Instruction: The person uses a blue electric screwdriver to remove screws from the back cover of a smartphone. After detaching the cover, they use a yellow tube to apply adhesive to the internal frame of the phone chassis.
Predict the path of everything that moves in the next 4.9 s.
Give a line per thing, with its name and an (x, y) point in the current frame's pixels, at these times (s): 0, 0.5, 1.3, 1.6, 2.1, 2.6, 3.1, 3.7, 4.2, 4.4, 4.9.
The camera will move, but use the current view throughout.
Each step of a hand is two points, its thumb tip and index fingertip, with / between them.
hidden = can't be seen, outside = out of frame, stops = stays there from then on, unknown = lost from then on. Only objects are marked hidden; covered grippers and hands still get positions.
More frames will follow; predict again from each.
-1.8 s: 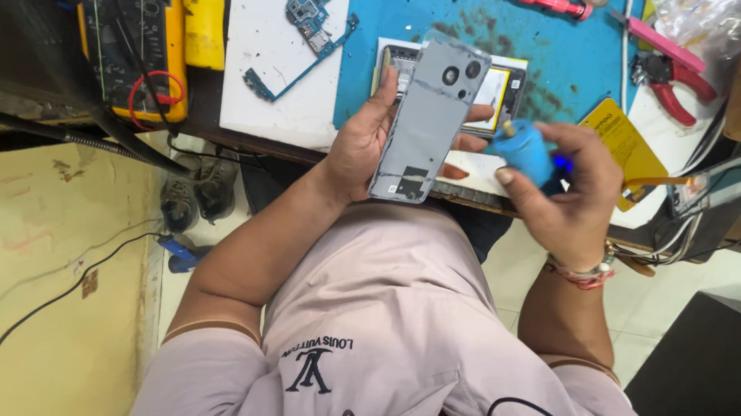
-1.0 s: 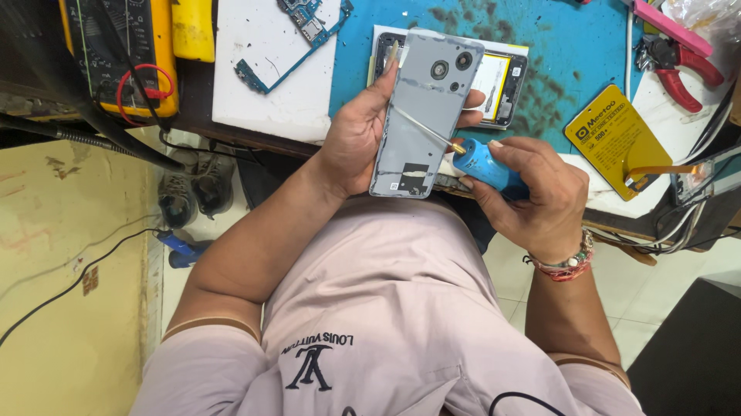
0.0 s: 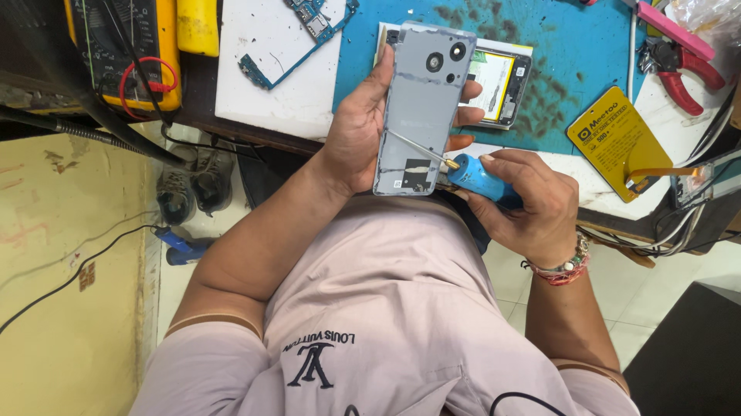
grey phone back cover: (421, 110) (417, 109) (409, 99) (407, 94) (407, 86) (402, 81) (394, 74) (379, 64) (358, 59) (353, 61) (341, 59)
blue electric screwdriver: (486, 183) (482, 187) (474, 193) (474, 194) (475, 195) (474, 199) (473, 200) (472, 200) (462, 205) (455, 207) (462, 203)
left hand: (379, 51)/(457, 61) (371, 46)/(452, 58) (359, 41)/(440, 47) (354, 37)/(435, 41) (351, 30)/(434, 34) (344, 24)/(427, 28) (331, 20)/(415, 14) (300, 9)/(393, 3) (253, 14)/outside (240, 26)/outside (239, 21)/outside
right hand: (461, 194)/(488, 163) (460, 198)/(483, 167) (455, 209)/(474, 177) (456, 210)/(473, 178) (456, 211)/(476, 179) (454, 214)/(474, 183) (453, 215)/(471, 183) (451, 213)/(473, 183) (437, 214)/(461, 187) (433, 216)/(458, 188) (439, 209)/(469, 183)

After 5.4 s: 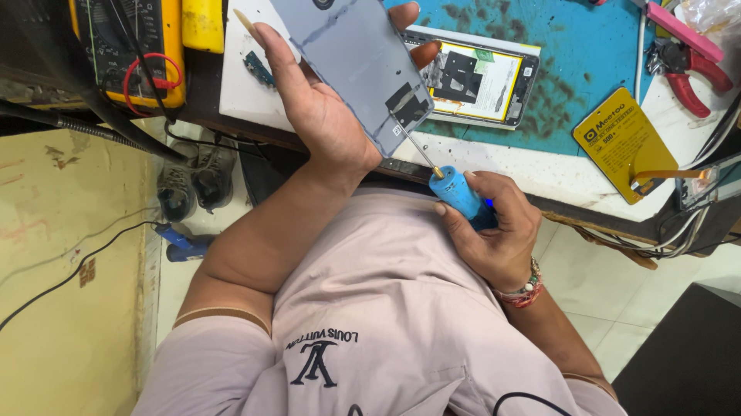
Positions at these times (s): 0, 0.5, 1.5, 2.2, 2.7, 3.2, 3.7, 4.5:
grey phone back cover: (353, 59) (352, 60) (353, 59) (356, 61) (415, 70) (409, 58) (397, 55) (393, 55)
blue electric screwdriver: (463, 199) (461, 201) (458, 205) (456, 210) (453, 178) (483, 184) stops
left hand: (253, 34)/outside (249, 42)/(351, 2) (249, 40)/outside (246, 37)/outside (369, 69)/(465, 50) (323, 48)/(445, 49) (314, 43)/(437, 37) (308, 47)/(433, 37)
right hand: (440, 206)/(470, 179) (438, 208)/(468, 182) (433, 214)/(463, 186) (432, 222)/(457, 192) (439, 200)/(463, 158) (459, 190)/(493, 166) (465, 190)/(501, 167) (459, 193)/(495, 170)

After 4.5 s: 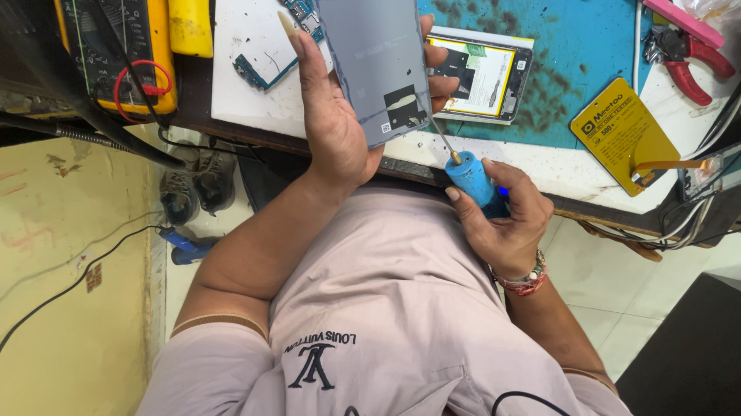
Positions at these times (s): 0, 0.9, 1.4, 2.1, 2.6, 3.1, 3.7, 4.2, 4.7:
grey phone back cover: (375, 52) (343, 43) (337, 41) (347, 45) (373, 56) (386, 63) (394, 65) (435, 81) (468, 99)
blue electric screwdriver: (477, 185) (460, 196) (457, 197) (465, 191) (456, 171) (463, 151) (449, 162) (617, 75) (644, 82)
left hand: (288, 48)/(417, 31) (252, 55)/(380, 25) (249, 57)/(376, 26) (255, 68)/(386, 27) (311, 73)/(417, 33) (333, 92)/(431, 53) (342, 92)/(442, 60) (431, 107)/(454, 97) (453, 129)/(465, 103)
right hand: (453, 190)/(488, 165) (437, 204)/(467, 177) (432, 206)/(462, 178) (441, 203)/(472, 173) (435, 184)/(469, 152) (434, 162)/(474, 128) (425, 176)/(460, 141) (594, 79)/(645, 56) (484, 98)/(550, 43)

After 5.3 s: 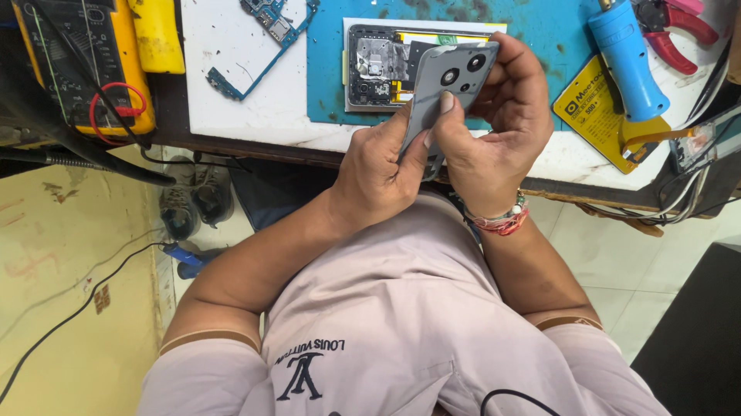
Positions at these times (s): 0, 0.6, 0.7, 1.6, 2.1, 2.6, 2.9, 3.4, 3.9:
grey phone back cover: (443, 102) (442, 118) (444, 118) (443, 123) (475, 135) (490, 148) (489, 156) (517, 166) (608, 12)
left hand: (430, 134)/(432, 88) (435, 138)/(451, 119) (436, 141)/(451, 114) (433, 159)/(441, 112) (440, 161)/(463, 110) (446, 192)/(461, 121) (462, 189)/(477, 138) (467, 187)/(459, 180) (442, 178)/(419, 184)
right hand: (451, 99)/(493, 44) (487, 99)/(534, 72) (475, 110)/(527, 94) (447, 120)/(465, 120) (464, 213)/(504, 148) (506, 174)/(526, 123) (502, 154)/(521, 132) (520, 167)/(526, 152) (606, 46)/outside

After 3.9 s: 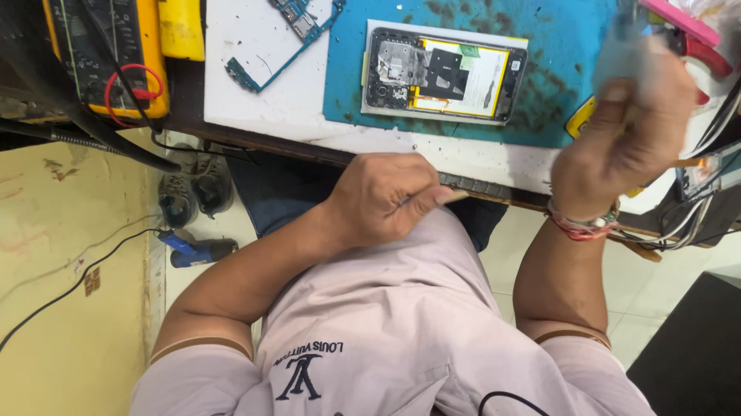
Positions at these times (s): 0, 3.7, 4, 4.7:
grey phone back cover: (623, 58) (516, 4) stops
left hand: (451, 196)/(427, 199) (405, 134)/(406, 114) (397, 133)/(398, 111) (263, 87)/(289, 92)

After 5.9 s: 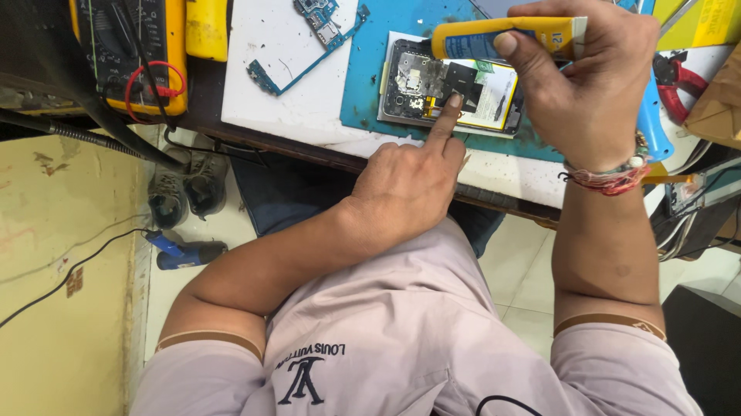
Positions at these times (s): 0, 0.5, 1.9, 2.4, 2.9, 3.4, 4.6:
yellow adhesive tube: (507, 39) (580, 66) (590, 131) (462, 69) (434, 106) (452, 138) (582, 172)
left hand: (442, 169)/(433, 160) (445, 169)/(432, 164) (457, 165)/(437, 161) (403, 130)/(359, 119) (400, 120)/(361, 118) (395, 121)/(363, 120) (407, 117)/(362, 125)
right hand: (509, 36)/(522, 24) (580, 67)/(593, 54) (589, 135)/(604, 123) (462, 73)/(478, 54) (435, 115)/(441, 102) (455, 144)/(461, 131) (577, 178)/(600, 165)

